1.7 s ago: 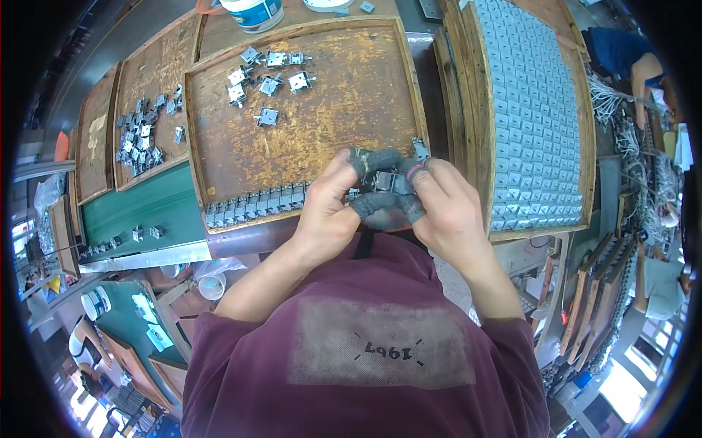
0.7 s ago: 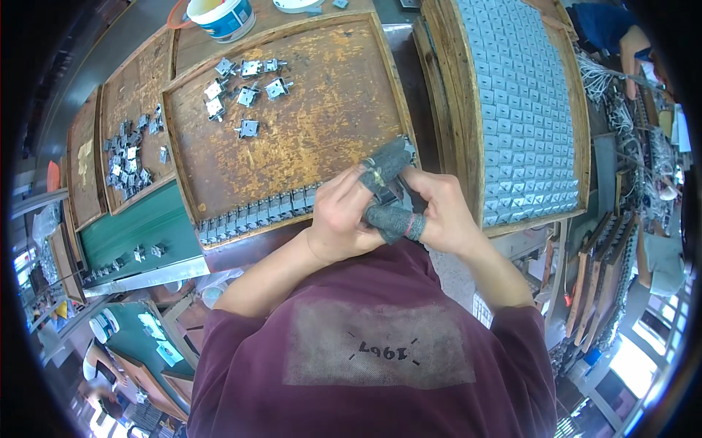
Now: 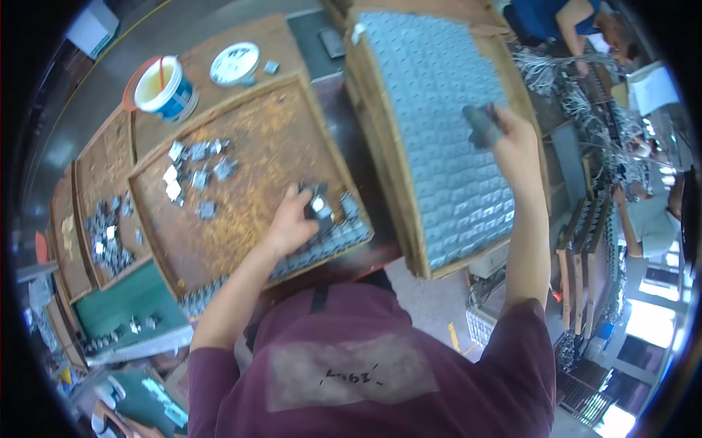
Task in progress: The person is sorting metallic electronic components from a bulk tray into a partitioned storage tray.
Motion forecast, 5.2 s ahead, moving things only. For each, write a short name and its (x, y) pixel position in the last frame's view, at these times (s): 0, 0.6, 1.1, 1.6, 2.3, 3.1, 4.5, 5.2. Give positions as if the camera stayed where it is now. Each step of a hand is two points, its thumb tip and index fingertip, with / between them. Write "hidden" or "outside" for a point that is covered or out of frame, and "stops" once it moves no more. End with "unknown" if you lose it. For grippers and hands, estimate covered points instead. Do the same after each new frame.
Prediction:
metal switch assembly: (319, 207) (346, 209) (346, 209) hidden hidden hidden hidden hidden
metal switch body: (206, 209) (206, 209) (213, 209) (275, 267) (297, 261) (332, 266) hidden hidden
square metal cover: hidden hidden (455, 124) (322, 244) (327, 248) (349, 260) hidden hidden
metal switch body: (151, 322) (151, 322) (151, 322) (151, 322) (151, 322) (151, 322) hidden (235, 270)
left hand: (316, 222)/(320, 194) (294, 221)/(292, 199) (213, 218)/(213, 204) (276, 244)/(285, 224) (306, 269)/(309, 228) (353, 281)/(336, 231) (169, 290)/(160, 289) (238, 281)/(221, 251)
right hand: (469, 119)/(471, 123) (510, 63)/(512, 65) (455, 118)/(447, 99) (318, 258)/(324, 231) (344, 255)/(336, 240) (327, 282)/(340, 251) (517, 57)/(515, 50) (300, 273)/(299, 246)

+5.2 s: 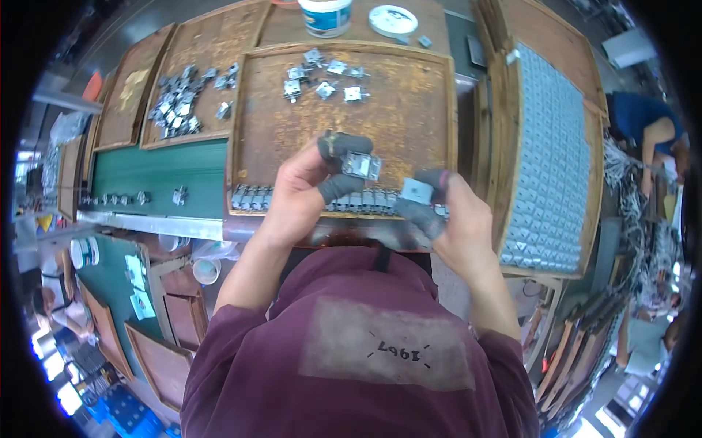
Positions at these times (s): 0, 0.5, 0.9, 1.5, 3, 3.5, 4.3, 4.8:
metal switch body: (362, 166) (430, 178) (444, 172) (459, 185) hidden hidden hidden hidden
square metal cover: (416, 192) (433, 183) (443, 178) (452, 202) hidden hidden hidden hidden
metal switch body: (180, 196) (180, 196) (180, 196) (180, 196) (180, 196) (208, 188) (397, 178) (428, 178)
square metal cover: hidden hidden hidden hidden hidden (525, 156) (418, 193) (432, 190)
left hand: (354, 180)/(359, 142) (412, 196)/(426, 168) (414, 198)/(432, 169) (447, 223)/(458, 167) (267, 169)/(263, 154) (209, 190)/(195, 185) (383, 195)/(390, 160) (401, 200)/(422, 169)
right hand: (415, 202)/(429, 178) (447, 197)/(451, 180) (452, 195)/(454, 176) (436, 214)/(440, 206) (610, 152)/(609, 147) (529, 154)/(526, 138) (421, 205)/(432, 180) (440, 206)/(446, 189)

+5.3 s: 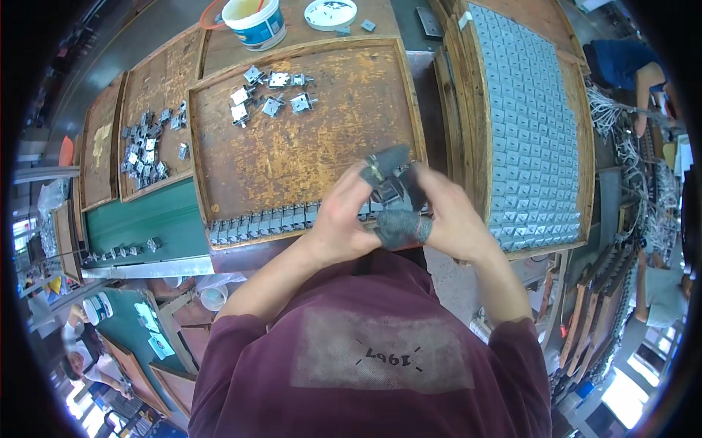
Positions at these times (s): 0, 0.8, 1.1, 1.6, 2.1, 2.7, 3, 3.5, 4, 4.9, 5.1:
metal switch body: (387, 193) (367, 167) (370, 172) (362, 181) (362, 181) (362, 181) (362, 181) (362, 181) (362, 181) hidden hidden
metal switch body: (154, 243) (154, 243) (154, 243) (157, 239) (243, 216) (325, 238) (331, 249) (351, 271) (366, 261) (361, 173) (363, 172)
square metal cover: hidden hidden hidden (553, 131) (344, 197) (350, 223) (353, 245) (363, 268) (375, 261) hidden hidden
left hand: (398, 216)/(392, 152) (345, 179)/(364, 159) (357, 184)/(363, 160) (166, 232)/(154, 231) (254, 220)/(241, 188) (338, 250)/(332, 209) (350, 256)/(334, 207) (358, 278)/(355, 236) (373, 277)/(370, 224) (351, 184)/(356, 170) (353, 181)/(357, 163)
right hand: (395, 213)/(405, 184) (576, 109)/(572, 111) (574, 97)/(571, 101) (559, 124)/(557, 106) (337, 215)/(344, 184) (361, 228)/(357, 214) (342, 261)/(360, 231) (340, 281)/(358, 264) (354, 268)/(371, 257) (392, 177)/(381, 156) (403, 164)/(407, 130)

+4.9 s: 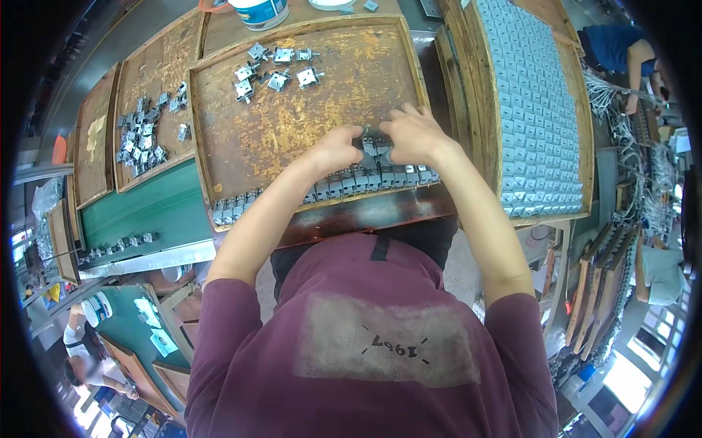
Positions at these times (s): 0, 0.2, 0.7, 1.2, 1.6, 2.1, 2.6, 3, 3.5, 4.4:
metal switch body: (307, 78) (307, 78) (309, 80) (305, 94) (321, 101) (320, 169) (345, 173) (374, 181) (391, 158) (329, 140)
square metal cover: hidden hidden hidden (577, 102) (537, 118) (440, 150) (422, 180) (402, 183) (405, 159) hidden
left hand: (359, 159)/(362, 145) (360, 156)/(363, 139) (312, 100)/(308, 86) (311, 101)/(306, 86) (324, 99)/(331, 88) (333, 184)/(322, 150) (355, 191)/(349, 152) (356, 195)/(374, 160) (381, 183)/(389, 137) (341, 152)/(340, 125)
right hand: (401, 149)/(388, 130) (415, 132)/(416, 101) (579, 105)/(574, 104) (572, 96)/(575, 96) (530, 115)/(528, 105) (434, 151)/(432, 137) (413, 190)/(421, 164) (410, 193)/(418, 169) (417, 173)/(416, 153) (540, 119)/(540, 116)

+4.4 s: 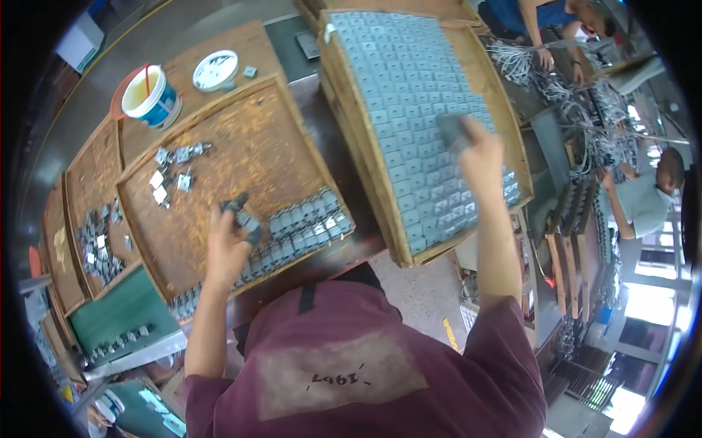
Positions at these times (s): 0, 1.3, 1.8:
metal switch body: (244, 221) (289, 211) hidden
metal switch body: (144, 331) (148, 317) (200, 289)
square metal cover: hidden (454, 117) (266, 261)
left hand: (256, 229)/(249, 204) (149, 312)/(148, 315) (224, 288)/(206, 250)
right hand: (441, 131)/(444, 126) (455, 113)/(450, 95) (271, 271)/(261, 243)

